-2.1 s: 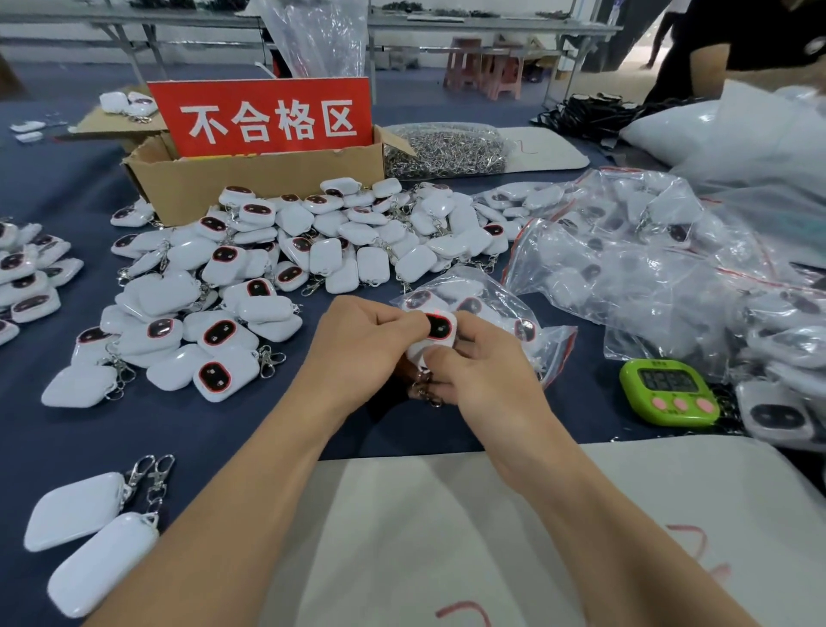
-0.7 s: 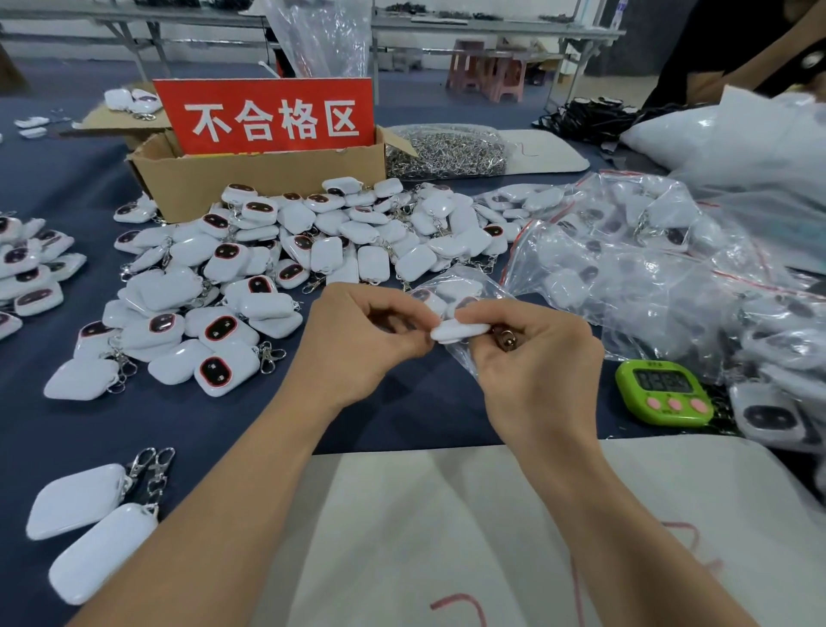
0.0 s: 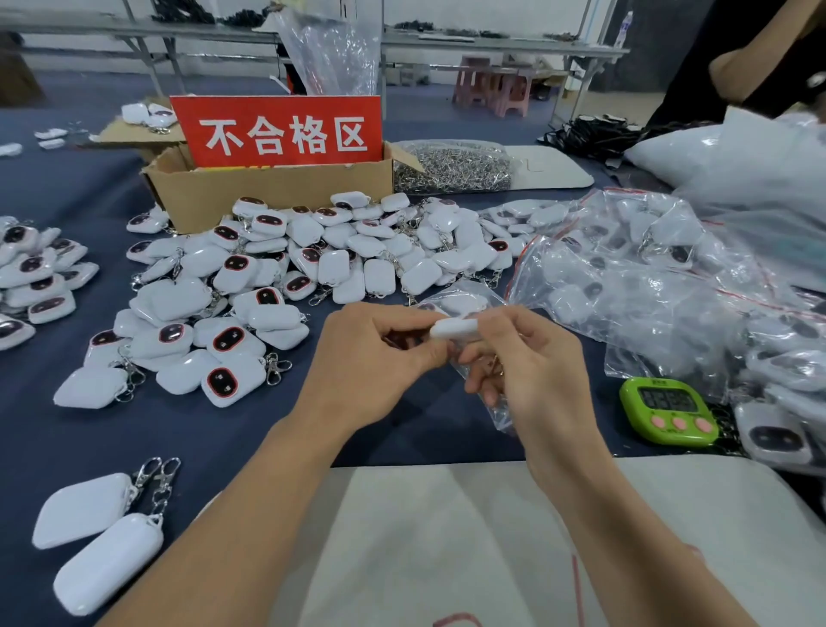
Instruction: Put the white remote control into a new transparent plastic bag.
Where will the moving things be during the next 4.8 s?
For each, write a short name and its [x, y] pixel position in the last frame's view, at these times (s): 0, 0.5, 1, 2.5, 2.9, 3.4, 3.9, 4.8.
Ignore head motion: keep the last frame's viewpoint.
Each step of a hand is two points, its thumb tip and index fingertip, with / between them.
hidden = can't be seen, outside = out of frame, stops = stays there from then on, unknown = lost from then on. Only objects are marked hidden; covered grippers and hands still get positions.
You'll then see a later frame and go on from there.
white keychain remote control: [456, 328] [452, 330] [461, 326] [550, 365] [511, 357] [510, 359] hidden hidden
white keychain remote control: [275, 317] [275, 317] [275, 317] [275, 317] [275, 317] [298, 305] [319, 294] [420, 349]
small clear zip bag with red strip: [480, 336] [480, 336] [480, 336] [501, 361] [483, 360] [504, 351] stops
left hand: [462, 341]/[472, 312] [450, 360]/[458, 295] [473, 341]/[463, 305] [440, 323]/[459, 330] [458, 369]/[489, 346] [344, 315]/[305, 261] [319, 303]/[316, 244] [401, 279]/[427, 299]
right hand: [482, 316]/[460, 333] [470, 337]/[455, 335] [471, 334]/[473, 307] [580, 354]/[579, 370] [507, 360]/[494, 334] [543, 346]/[528, 334] [478, 377]/[446, 356] [425, 353]/[436, 392]

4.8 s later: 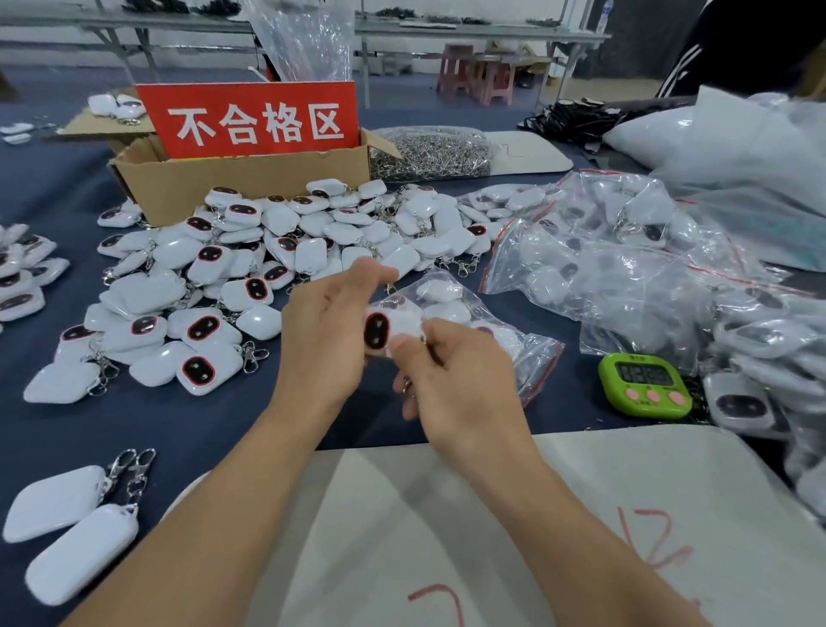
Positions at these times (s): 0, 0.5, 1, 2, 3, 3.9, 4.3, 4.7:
white keychain remote control: [391, 330] [421, 328] [419, 338] [415, 337] [417, 311] [408, 325] [427, 305] [430, 301]
left hand: [371, 261]/[401, 281] [421, 312]/[436, 296] [407, 344]/[435, 306] [425, 325]/[430, 305] [409, 330]/[417, 296] [406, 350]/[414, 304] [398, 328]/[419, 279] [421, 315]/[421, 282]
right hand: [400, 336]/[411, 373] [418, 338]/[408, 353] [419, 334]/[397, 345] [417, 362]/[392, 358] [442, 306]/[431, 310] [423, 316]/[406, 323] [441, 321]/[446, 315] [449, 303]/[436, 307]

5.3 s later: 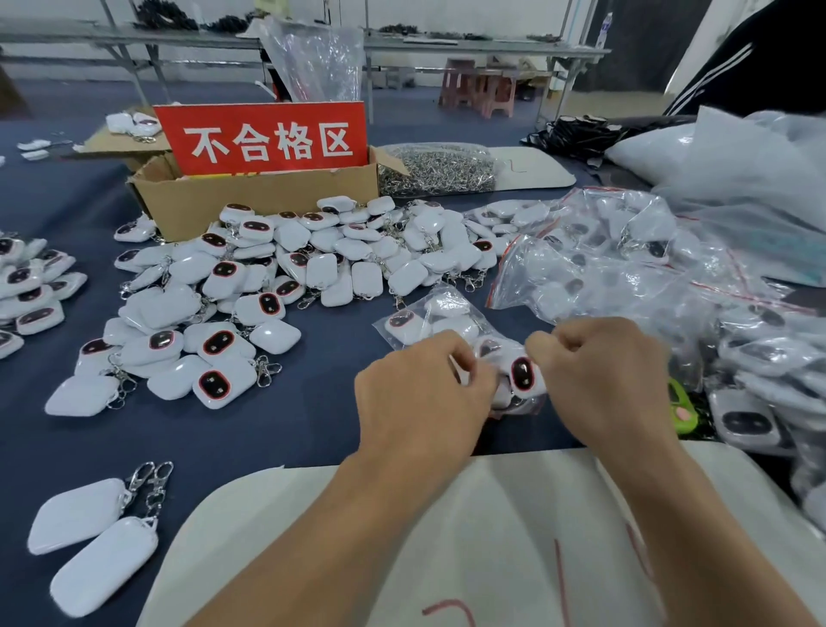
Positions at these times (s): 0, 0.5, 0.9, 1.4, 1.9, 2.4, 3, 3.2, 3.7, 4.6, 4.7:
white keychain remote control: [525, 374] [493, 359] [456, 349] [456, 349] hidden hidden hidden hidden hidden hidden hidden
white keychain remote control: [275, 337] [275, 337] [313, 332] [359, 326] [436, 336] [439, 355] [434, 346] [435, 343] [441, 327] [450, 324] [450, 322]
left hand: [484, 353]/[467, 362] [486, 339]/[492, 333] [275, 340]/[299, 315] [343, 297]/[367, 304] [431, 317]/[434, 309] [436, 351]/[444, 319] [435, 343]/[430, 318] [430, 338]/[432, 309] [441, 334]/[430, 300] [439, 346]/[453, 285] [442, 345]/[451, 284]
right hand: [540, 338]/[548, 376] [518, 350]/[514, 359] [486, 347]/[461, 329] [456, 359]/[437, 334] [439, 345]/[430, 348] [442, 347]/[437, 363] [427, 361]/[425, 354] [428, 365]/[425, 354] [436, 348]/[441, 328] [469, 322]/[467, 307] [475, 321]/[467, 296]

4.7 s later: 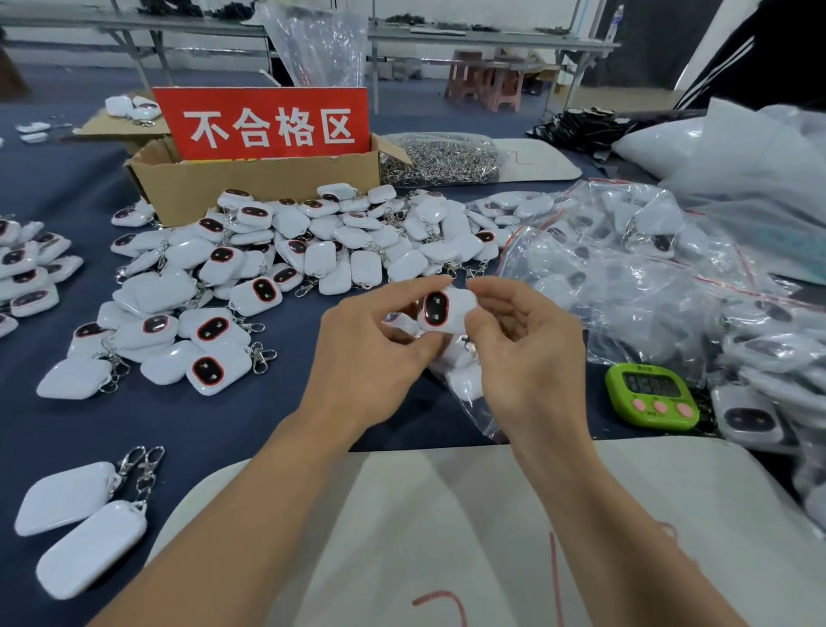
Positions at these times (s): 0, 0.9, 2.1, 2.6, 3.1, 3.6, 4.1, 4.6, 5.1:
white keychain remote control: [448, 310] [464, 309] [494, 331] hidden hidden hidden hidden hidden hidden
white keychain remote control: [256, 296] [256, 296] [256, 296] [256, 296] [323, 309] [393, 322] [461, 311] [454, 326] [450, 336]
small clear zip bag with red strip: [462, 363] [462, 363] [461, 327] [450, 330] [459, 360] stops
left hand: [441, 335]/[451, 273] [461, 331]/[465, 283] [467, 323]/[461, 348] [516, 359]/[506, 377] [299, 310]/[272, 269] [379, 297]/[395, 290] [438, 303]/[449, 287] [438, 324]/[444, 298] [438, 325]/[435, 305]
right hand: [474, 312]/[467, 286] [486, 299]/[477, 289] [503, 353]/[518, 367] [505, 359]/[519, 368] [446, 344]/[452, 292] [438, 343]/[451, 280] [442, 327]/[460, 325] [459, 322]/[441, 321] [454, 328]/[442, 329]

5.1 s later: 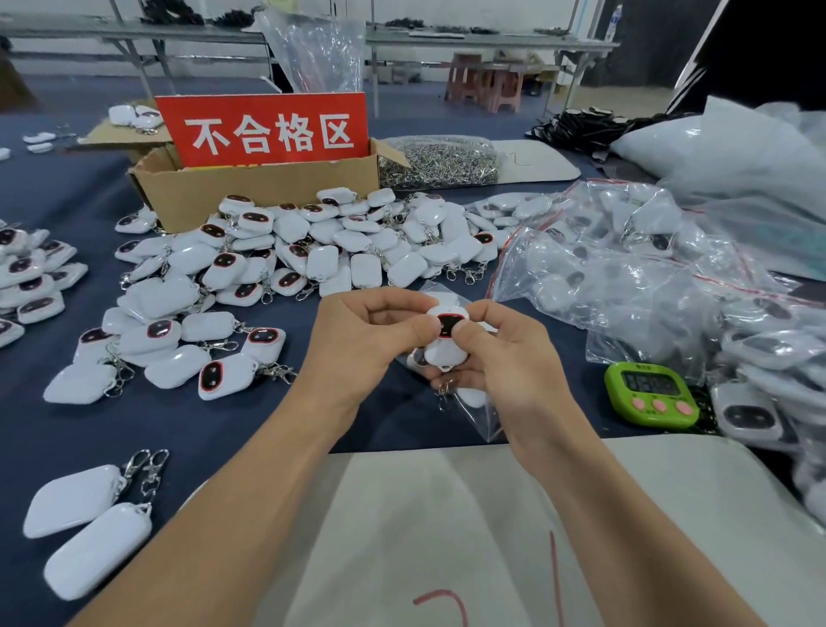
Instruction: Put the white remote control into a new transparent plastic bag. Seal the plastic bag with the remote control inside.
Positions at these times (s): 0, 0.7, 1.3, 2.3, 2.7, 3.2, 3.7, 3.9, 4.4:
white keychain remote control: [447, 336] [438, 337] [435, 326] [442, 322] [449, 315] [429, 320] [578, 343] [527, 384] hidden
small clear zip bag with red strip: [458, 362] [458, 362] [458, 362] [458, 362] [458, 362] [458, 362] [456, 347] [457, 344] [471, 330]
left hand: [436, 326]/[433, 307] [433, 326]/[429, 312] [429, 320]/[425, 307] [447, 343]/[441, 297] [442, 312]/[442, 291] [416, 317]/[427, 311] [514, 383]/[482, 376] [501, 365]/[472, 380] [430, 283]/[430, 298]
right hand: [453, 329]/[440, 330] [430, 359]/[429, 336] [446, 345]/[441, 321] [467, 337]/[455, 305] [458, 310]/[449, 314] [435, 336]/[425, 297] [582, 306]/[579, 338] [526, 343]/[537, 371] [550, 336]/[516, 289]

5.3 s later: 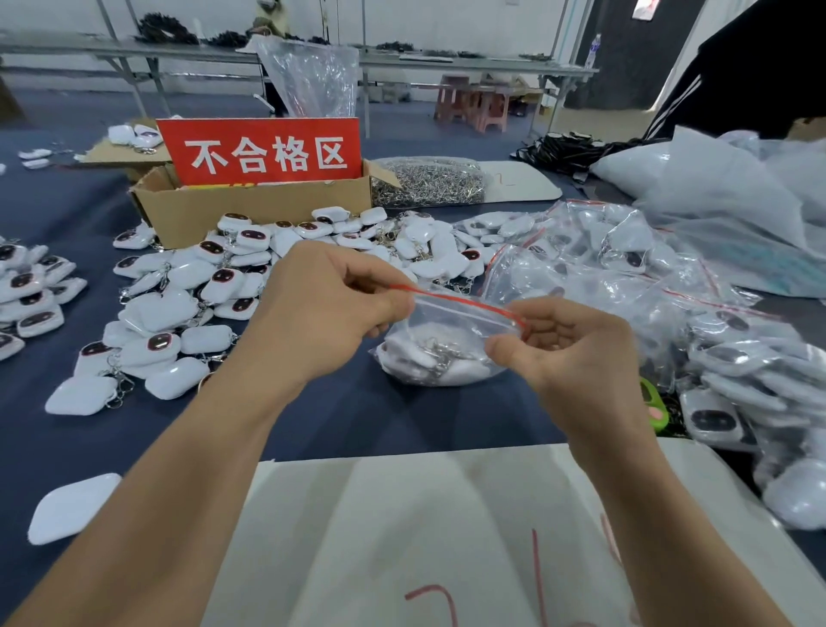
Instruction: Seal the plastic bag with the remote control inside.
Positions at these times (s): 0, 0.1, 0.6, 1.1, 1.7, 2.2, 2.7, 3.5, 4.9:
small clear zip bag with red strip: [443, 339] [443, 338] [433, 325] [437, 318] [445, 351] [452, 346] [451, 357] [459, 362] [467, 366]
left hand: [412, 298]/[419, 282] [404, 309]/[414, 294] [386, 283]/[391, 264] [391, 283]/[389, 269] [407, 271]/[411, 267] [443, 281]/[443, 286] [447, 288]/[445, 296] [475, 304]/[475, 308] [482, 312]/[478, 305]
right hand: [486, 338]/[499, 309] [489, 337]/[504, 322] [528, 321]/[539, 301] [491, 315]/[496, 328] [515, 307]/[522, 319] [513, 303]/[514, 321] [510, 310]/[505, 331] [489, 316]/[480, 316] [485, 316]/[490, 325]

